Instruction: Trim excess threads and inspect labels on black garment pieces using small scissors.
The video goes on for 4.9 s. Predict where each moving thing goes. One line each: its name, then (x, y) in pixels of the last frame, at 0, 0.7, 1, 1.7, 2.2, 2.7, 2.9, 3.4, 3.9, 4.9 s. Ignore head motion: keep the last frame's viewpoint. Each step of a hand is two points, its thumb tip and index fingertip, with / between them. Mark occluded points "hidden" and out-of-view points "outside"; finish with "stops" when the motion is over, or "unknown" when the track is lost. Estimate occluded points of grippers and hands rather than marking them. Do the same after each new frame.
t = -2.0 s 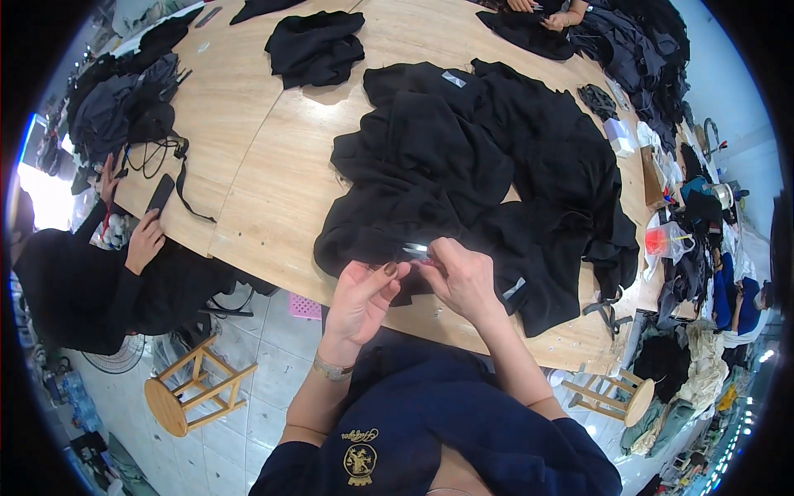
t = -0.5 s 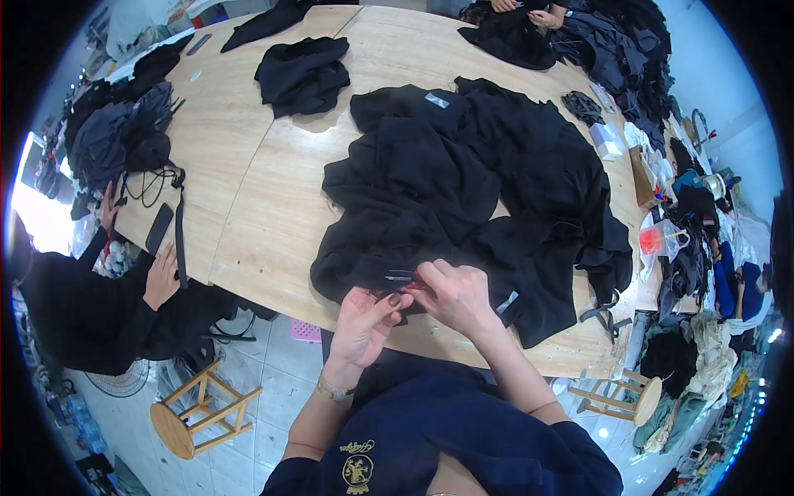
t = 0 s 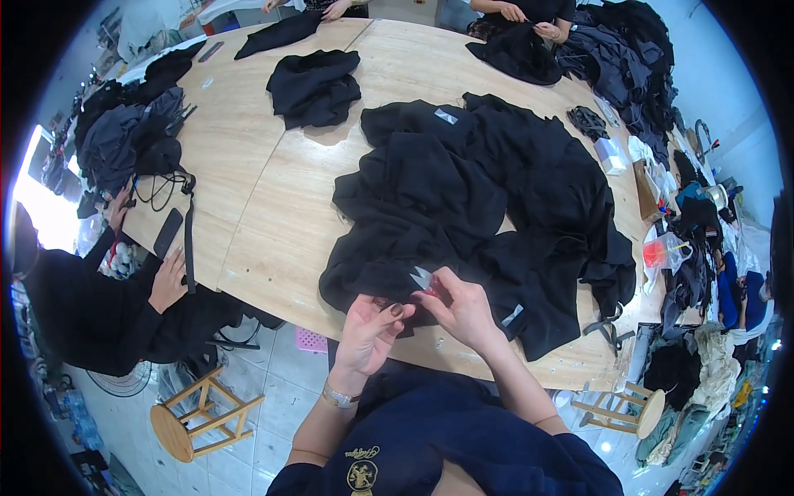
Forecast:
small red-handled thread snips: (428, 284) (429, 281) (416, 321) (409, 295) (414, 293) (417, 303) (399, 317) (423, 290) (408, 293) (434, 276)
left hand: (394, 309)/(389, 281) (389, 299)/(387, 284) (387, 295)/(383, 281) (387, 311)/(384, 283) (393, 320)/(386, 282) (366, 292)/(372, 290) (369, 296)/(378, 291) (377, 301)/(376, 279) (379, 303)/(375, 281) (395, 298)/(399, 287)
right hand: (418, 298)/(434, 291) (409, 299)/(412, 294) (399, 324)/(403, 310) (410, 305)/(422, 294) (409, 302)/(423, 295) (406, 301)/(413, 282) (408, 307)/(400, 293) (415, 303)/(428, 289) (402, 305)/(419, 292) (411, 291)/(411, 292)

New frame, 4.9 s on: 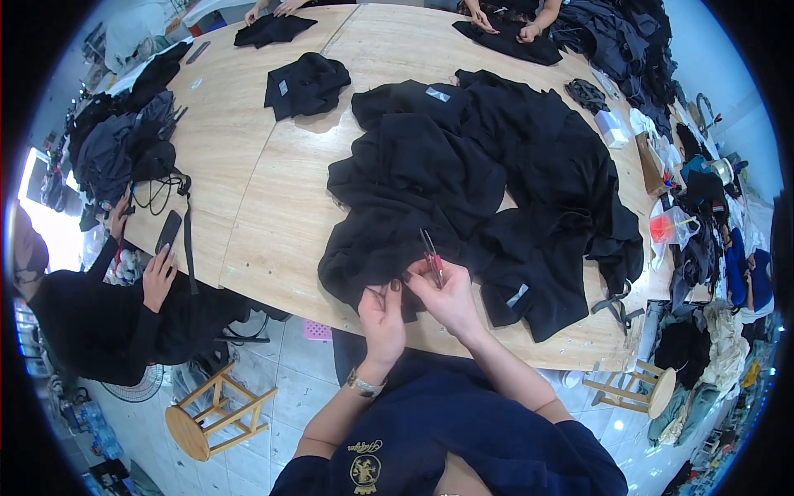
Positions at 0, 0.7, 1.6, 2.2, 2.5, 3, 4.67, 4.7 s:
small red-handled thread snips: (433, 259) (448, 263) (426, 276) (425, 273) (425, 274) (429, 272) (421, 269) (421, 269)
left hand: (394, 284)/(397, 272) (394, 276)/(395, 266) (383, 277)/(385, 269) stops
right hand: (410, 276)/(410, 276) (417, 277)/(417, 277) (419, 286)/(435, 282) (418, 284)/(437, 277) (417, 284)/(438, 280) (419, 283)/(441, 281) (415, 280)/(435, 277) (414, 280)/(435, 277)

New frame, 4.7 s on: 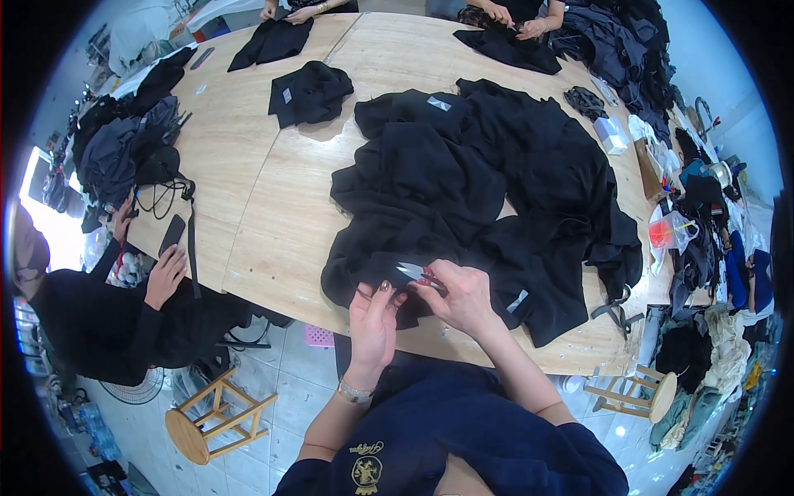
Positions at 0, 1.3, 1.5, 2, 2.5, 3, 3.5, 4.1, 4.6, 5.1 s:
small red-handled thread snips: (422, 275) (467, 235) (470, 229) (445, 249) (493, 240) (448, 262) (432, 262) (441, 276) (436, 275) (434, 280)
left hand: (382, 284)/(385, 272) (396, 277)/(390, 249) (388, 262)/(395, 258) (392, 256)/(396, 266) (382, 253)/(386, 264) (399, 270)/(396, 250) (404, 268)/(401, 246) (397, 263)/(389, 236) stops
right hand: (415, 286)/(436, 283) (440, 264)/(451, 251) (445, 260)/(456, 246) (420, 274)/(444, 260) (463, 283)/(482, 268) (425, 294)/(441, 285) (422, 278)/(435, 265) (434, 291)/(455, 282) stops

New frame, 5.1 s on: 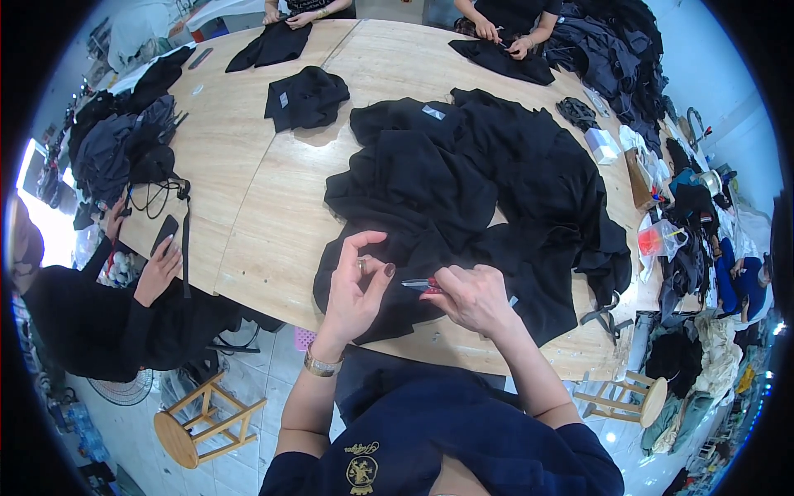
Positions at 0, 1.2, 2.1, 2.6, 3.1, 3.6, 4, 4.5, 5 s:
small red-handled thread snips: (427, 285) (425, 287) (423, 290) (421, 292) (413, 281) (429, 283) (420, 289) (421, 289) (419, 252)
left hand: (389, 267)/(381, 239) (394, 271)/(383, 238) (379, 260)/(365, 229) (377, 259)/(363, 229) (385, 260)/(369, 231) (375, 256)/(360, 229) (379, 256)/(366, 227) (383, 258)/(370, 229) (385, 263)/(374, 231)
right hand: (423, 298)/(447, 288) (423, 300)/(444, 289) (415, 304)/(439, 294) (412, 307)/(434, 297) (398, 295)/(416, 290) (418, 290)/(437, 288) (410, 302)/(437, 293) (408, 303)/(434, 291) (403, 264)/(402, 261)

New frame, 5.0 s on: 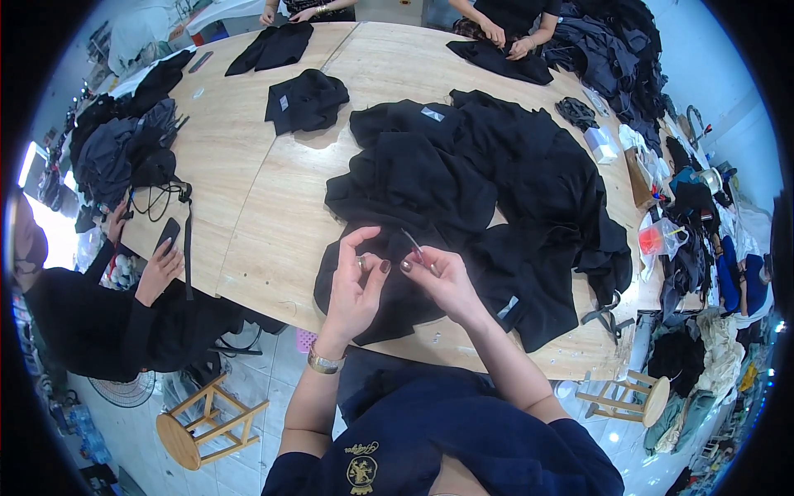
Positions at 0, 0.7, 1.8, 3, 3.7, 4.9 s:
small red-handled thread snips: (418, 253) (551, 200) (496, 262) (457, 235) (530, 219) (469, 240)
black garment with label: (391, 280) (402, 272) (405, 288) (382, 284) (366, 276) (385, 293)
left hand: (385, 264)/(374, 233) (265, 227)/(279, 238) (351, 279)/(350, 276) (353, 292)/(359, 281) (278, 239)/(251, 204) (398, 267)/(394, 248)
right hand: (403, 265)/(402, 262) (536, 205)/(525, 210) (482, 264)/(479, 266) (432, 237)/(428, 230) (488, 222)/(489, 225) (455, 241)/(456, 252)

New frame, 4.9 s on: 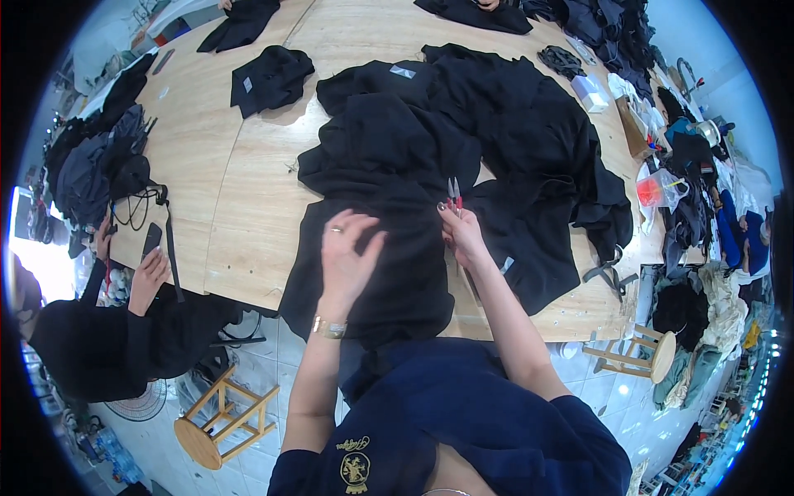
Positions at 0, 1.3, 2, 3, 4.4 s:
small red-handled thread snips: (455, 201) (425, 239) (418, 245) (463, 219) (397, 208)
left hand: (380, 238)/(374, 219) (378, 238)/(375, 232) (383, 242)/(382, 235) (345, 226)/(333, 207) (366, 258)/(349, 230)
right hand: (440, 203)/(443, 214) (416, 247)/(429, 247) (408, 253)/(428, 253) (455, 219)/(459, 238) (376, 219)/(378, 226)

